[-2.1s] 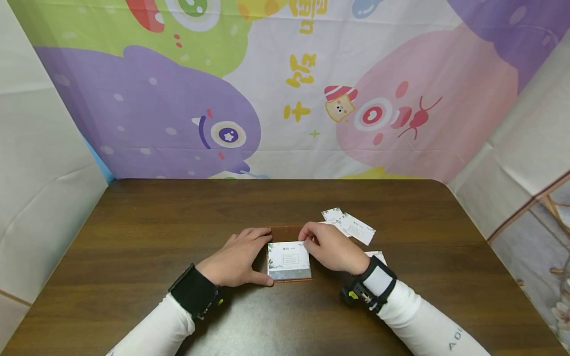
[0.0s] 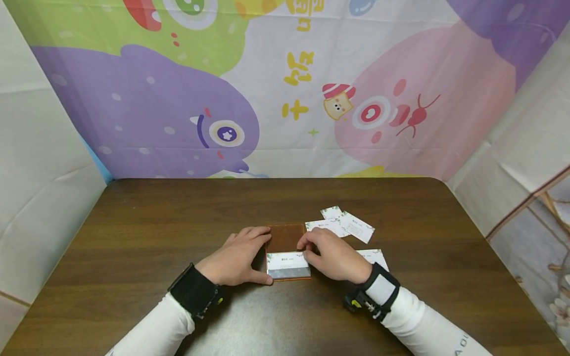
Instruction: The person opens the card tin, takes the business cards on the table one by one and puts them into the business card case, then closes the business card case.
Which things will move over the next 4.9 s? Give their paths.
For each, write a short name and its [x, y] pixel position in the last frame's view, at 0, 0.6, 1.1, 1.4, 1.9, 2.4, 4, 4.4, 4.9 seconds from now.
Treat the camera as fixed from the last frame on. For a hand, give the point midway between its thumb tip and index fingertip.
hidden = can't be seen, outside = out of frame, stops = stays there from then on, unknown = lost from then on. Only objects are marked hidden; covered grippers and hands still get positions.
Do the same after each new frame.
white floral business card: [373, 258] [373, 258] [373, 258] [373, 258] [373, 258] [366, 261] [361, 255] [352, 247] [339, 236]
right hand: [298, 246] [309, 244] [325, 243] [336, 243] [354, 247] [366, 253] [366, 242] [358, 235] [347, 226]

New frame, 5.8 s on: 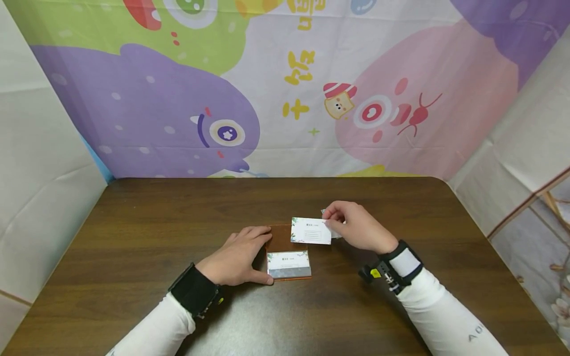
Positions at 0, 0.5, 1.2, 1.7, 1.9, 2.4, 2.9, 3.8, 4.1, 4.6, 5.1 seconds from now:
white floral business card: [311, 230] [298, 234] [288, 242] [288, 247] [288, 249] [288, 252] [288, 258] [289, 262] stops
right hand: [321, 219] [308, 221] [298, 228] [297, 233] [297, 234] [297, 237] [297, 242] [297, 247] [297, 249] [297, 249] [301, 244]

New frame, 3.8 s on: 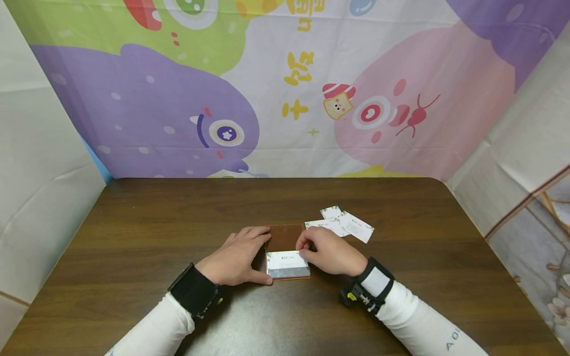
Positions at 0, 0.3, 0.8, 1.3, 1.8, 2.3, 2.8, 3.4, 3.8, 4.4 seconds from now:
right hand: [296, 247] [297, 249] [296, 249] [300, 244] [309, 239] [323, 233] [340, 226] [353, 224] [357, 227] [360, 228]

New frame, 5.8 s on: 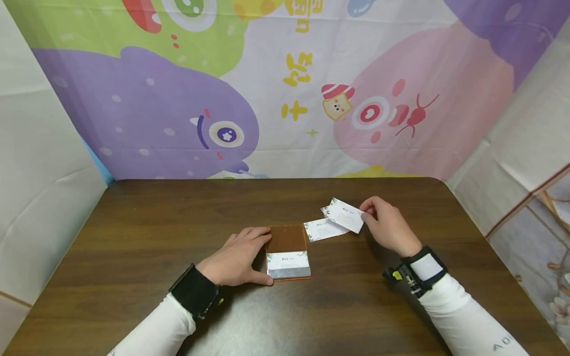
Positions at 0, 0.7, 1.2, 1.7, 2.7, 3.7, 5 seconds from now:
white floral business card: [345, 215] [324, 218] [308, 224] [295, 233] [287, 247] [288, 257] [288, 263]
right hand: [356, 210] [334, 211] [319, 215] [306, 222] [297, 232] [298, 242] [297, 250]

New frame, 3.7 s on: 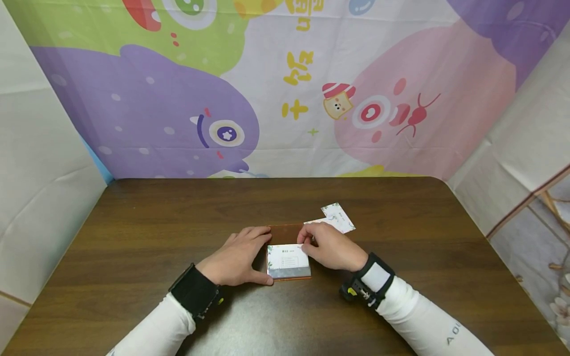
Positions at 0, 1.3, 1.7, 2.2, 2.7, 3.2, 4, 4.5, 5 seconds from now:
right hand: [298, 241] [297, 249] [299, 245] [309, 234] [319, 226] [326, 222] stops

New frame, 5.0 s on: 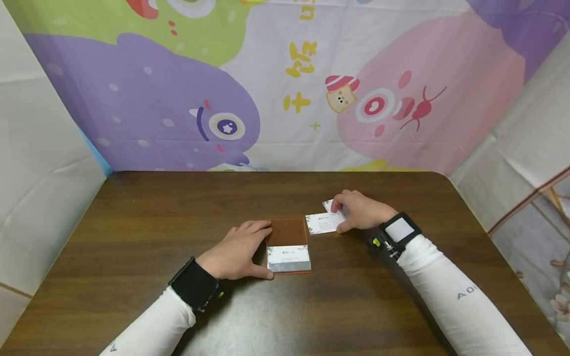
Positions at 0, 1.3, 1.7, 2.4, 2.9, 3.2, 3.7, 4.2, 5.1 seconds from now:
white floral business card: [326, 222] [324, 219] [318, 222] [302, 230] [292, 235] [288, 235] [286, 237] [284, 238] [284, 246]
right hand: [330, 220] [333, 209] [327, 211] [312, 217] [303, 221] [298, 221] [295, 223] [295, 226] [296, 233]

